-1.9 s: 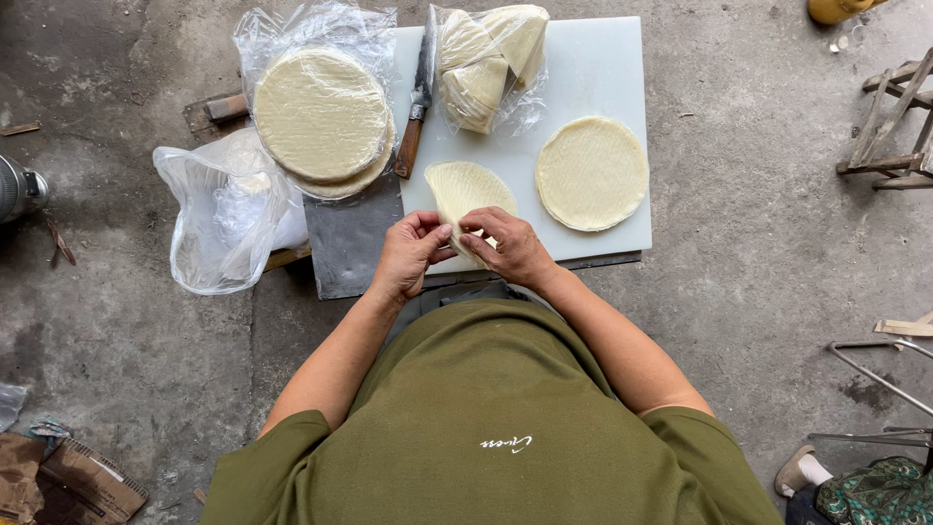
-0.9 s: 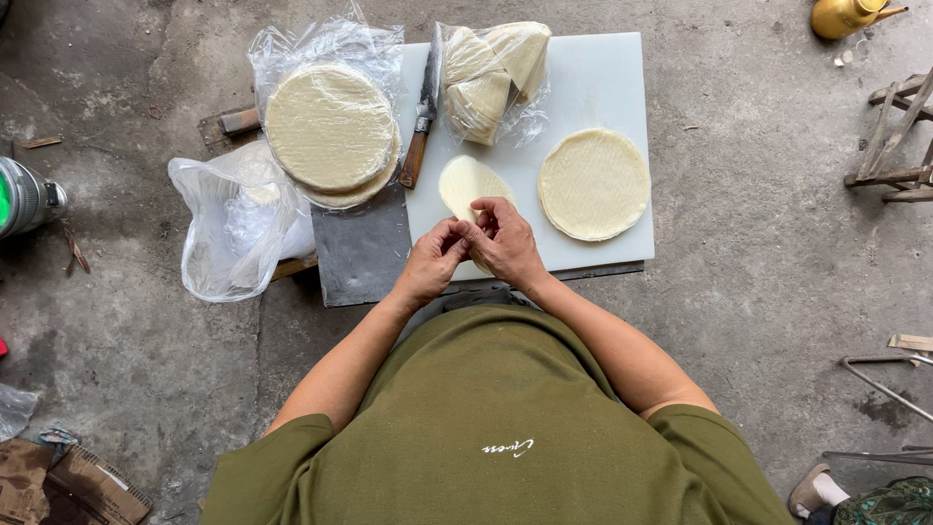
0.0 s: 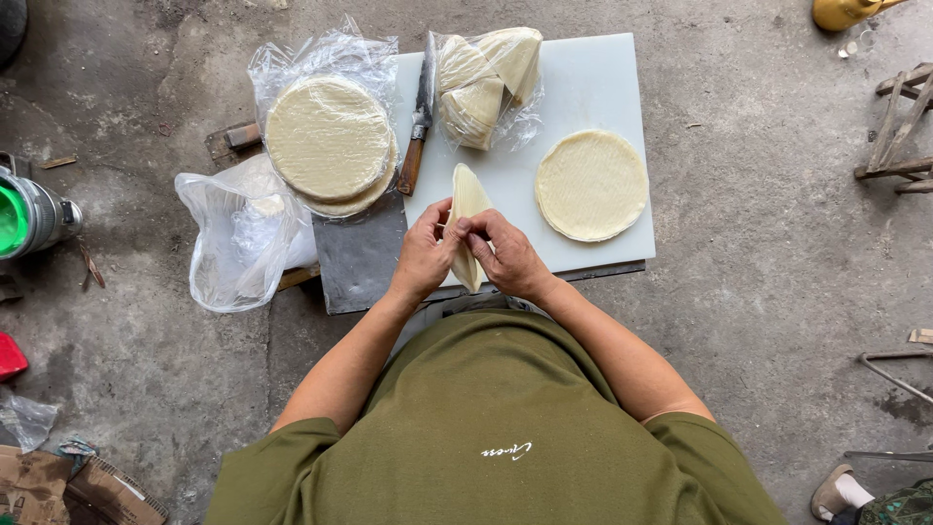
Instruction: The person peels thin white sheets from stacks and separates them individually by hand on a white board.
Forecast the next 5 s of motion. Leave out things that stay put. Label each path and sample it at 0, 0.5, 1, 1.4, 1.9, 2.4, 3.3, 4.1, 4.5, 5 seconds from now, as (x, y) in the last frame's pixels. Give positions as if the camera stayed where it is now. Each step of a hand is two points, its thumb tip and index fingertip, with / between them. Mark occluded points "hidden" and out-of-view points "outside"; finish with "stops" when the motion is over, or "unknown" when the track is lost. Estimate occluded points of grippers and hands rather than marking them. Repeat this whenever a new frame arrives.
thin stack of round dough sheets: (469, 227) (483, 227) (472, 223) (455, 211) (455, 221) (452, 224) stops
thin round dough sheet: hidden hidden (520, 218) (550, 212) (564, 215) (562, 209) (659, 168) (576, 182) (581, 175) (584, 175)
left hand: (464, 222)/(457, 208) (476, 223)/(484, 217) (458, 199)/(467, 196) (415, 205)/(424, 198) (414, 215)/(421, 213) (412, 216)/(416, 224) (408, 216)/(407, 227) stops
right hand: (473, 238)/(472, 231) (496, 205)/(491, 208) (531, 196)/(522, 205) (601, 190)/(591, 189) (618, 192)/(610, 193) (620, 181)/(613, 184) (653, 169)/(649, 166) (597, 162)/(601, 138) (579, 227)/(566, 210) (566, 227)/(565, 221)

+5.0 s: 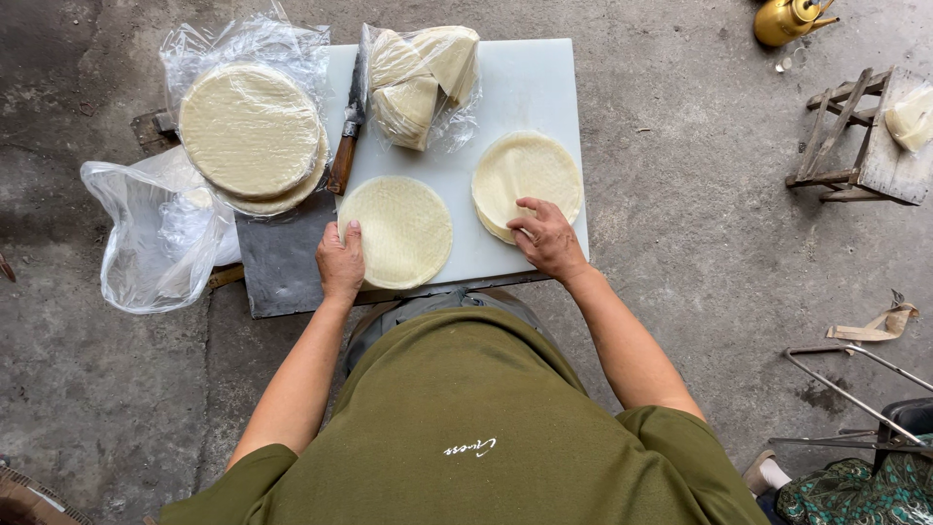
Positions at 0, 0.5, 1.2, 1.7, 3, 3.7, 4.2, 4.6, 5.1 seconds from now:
thin stack of round dough sheets: (395, 232) (394, 234) (396, 232) (400, 223) (418, 220) (417, 221) (416, 219) (412, 227) (419, 228)
left hand: (355, 222)/(352, 232) (354, 222)/(352, 231) (358, 225)/(354, 231) (358, 234)/(363, 231) (400, 236)/(407, 238) (393, 225)/(393, 228) (413, 221)/(416, 219) (391, 222)/(398, 210) (404, 219)/(413, 211)
right hand: (511, 234)/(511, 228) (576, 201)/(582, 200) (572, 201)/(580, 204) (585, 193)/(597, 190) (406, 242)/(406, 237) (411, 243)/(417, 240) (414, 212)/(417, 204) (426, 221)/(419, 219) (432, 223)/(429, 187)

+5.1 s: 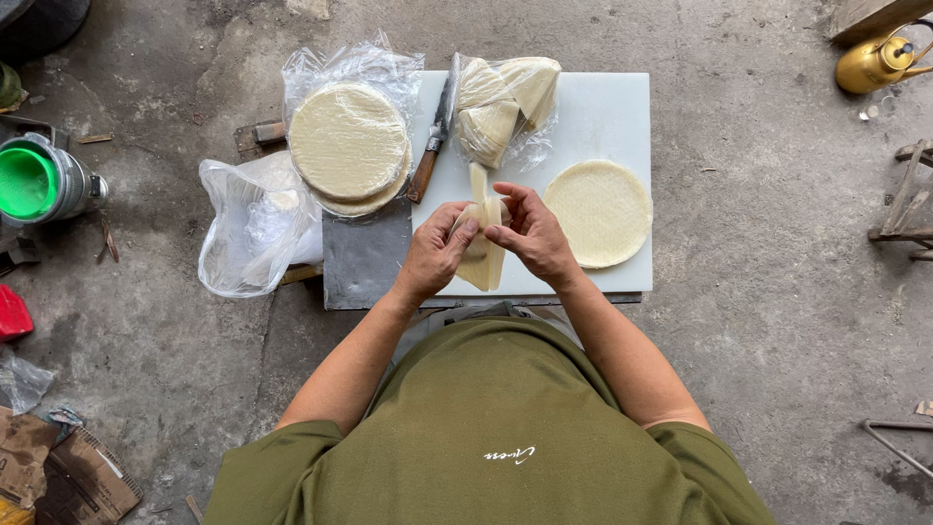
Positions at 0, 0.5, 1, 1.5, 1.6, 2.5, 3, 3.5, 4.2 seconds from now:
thin stack of round dough sheets: (483, 233) (490, 249) (482, 245) (494, 250) (483, 248) (468, 243) (461, 238) (454, 228) (453, 227)
thin round dough sheet: hidden hidden hidden hidden (523, 242) (546, 245) (571, 242) (604, 198) (596, 195)
left hand: (470, 223)/(479, 217) (475, 224)/(471, 218) (485, 229)/(482, 216) (489, 235)/(484, 220) (484, 222)/(484, 224) (433, 207)/(437, 215) (419, 204)/(425, 209) stops
right hand: (496, 229)/(496, 196) (497, 222)/(495, 218) (498, 231)/(501, 208) (509, 235)/(507, 228) (529, 222)/(524, 220) (591, 214)/(585, 212) (630, 220)/(625, 215) (552, 202)/(585, 179) (555, 247)/(565, 240)

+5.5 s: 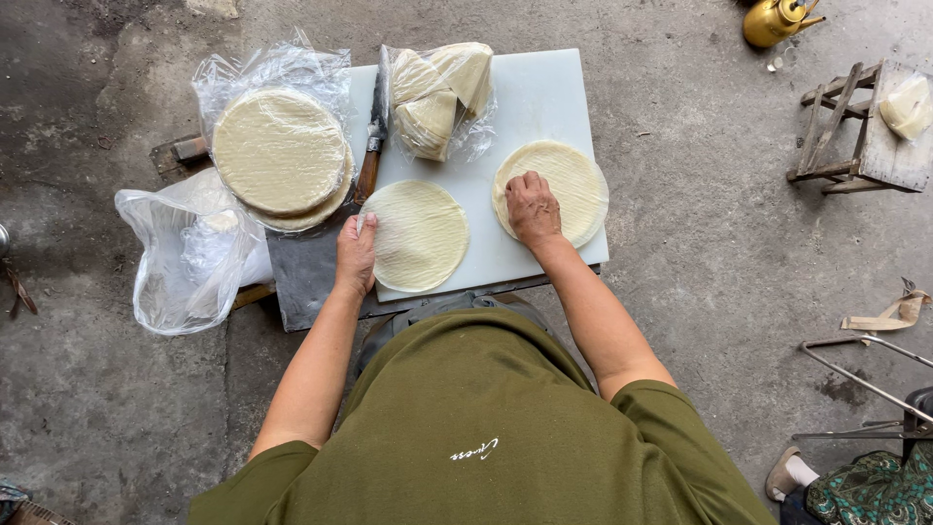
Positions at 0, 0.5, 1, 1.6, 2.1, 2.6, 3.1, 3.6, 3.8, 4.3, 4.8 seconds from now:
thin stack of round dough sheets: (414, 236) (415, 237) (419, 227) (413, 235) (422, 239) (435, 232) (448, 253) (456, 245) (436, 252) (457, 267) (464, 258)
left hand: (371, 214)/(378, 219) (372, 215)/(379, 219) (393, 250)/(364, 230) (430, 230)/(432, 223) (423, 225)/(431, 230) (421, 226)/(426, 228) (428, 232)/(429, 234) (437, 237)/(438, 239) (433, 237)/(432, 239) (459, 246)/(449, 233) (452, 236)/(444, 227)
right hand: (507, 193)/(511, 188) (504, 184)/(508, 181) (468, 216)/(470, 196) (446, 230)/(443, 221) (451, 223)/(456, 216) (455, 214)/(446, 210) (460, 225)/(453, 222) (477, 212)/(468, 209) (469, 233)/(462, 214) (462, 238)/(457, 229) (465, 242)/(463, 234)

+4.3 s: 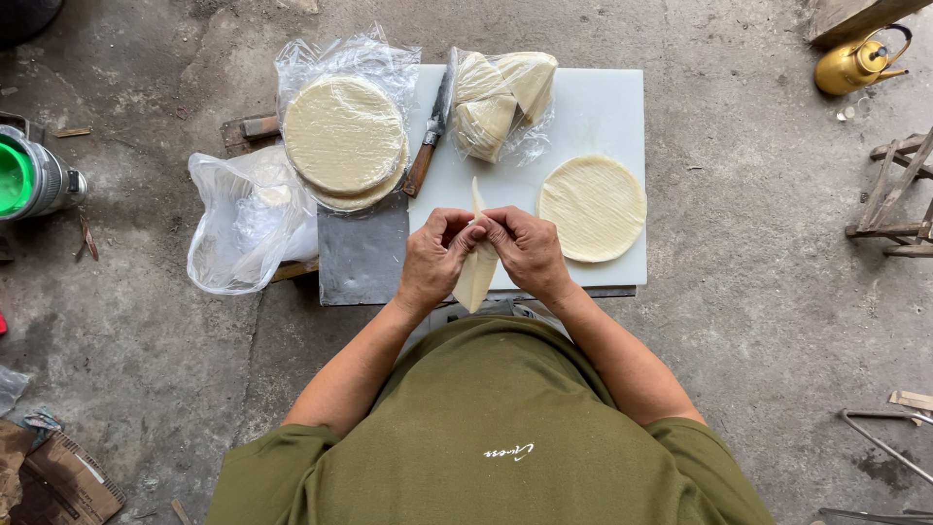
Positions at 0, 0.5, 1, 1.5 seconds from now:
thin stack of round dough sheets: (475, 254) (482, 246) (492, 224) (502, 239)
left hand: (480, 233)/(472, 220) (474, 222)/(468, 215) (485, 224)/(481, 221) (496, 216)/(497, 213)
right hand: (483, 225)/(480, 217) (485, 229)/(485, 223) (500, 219)/(505, 195) (520, 219)/(515, 216)

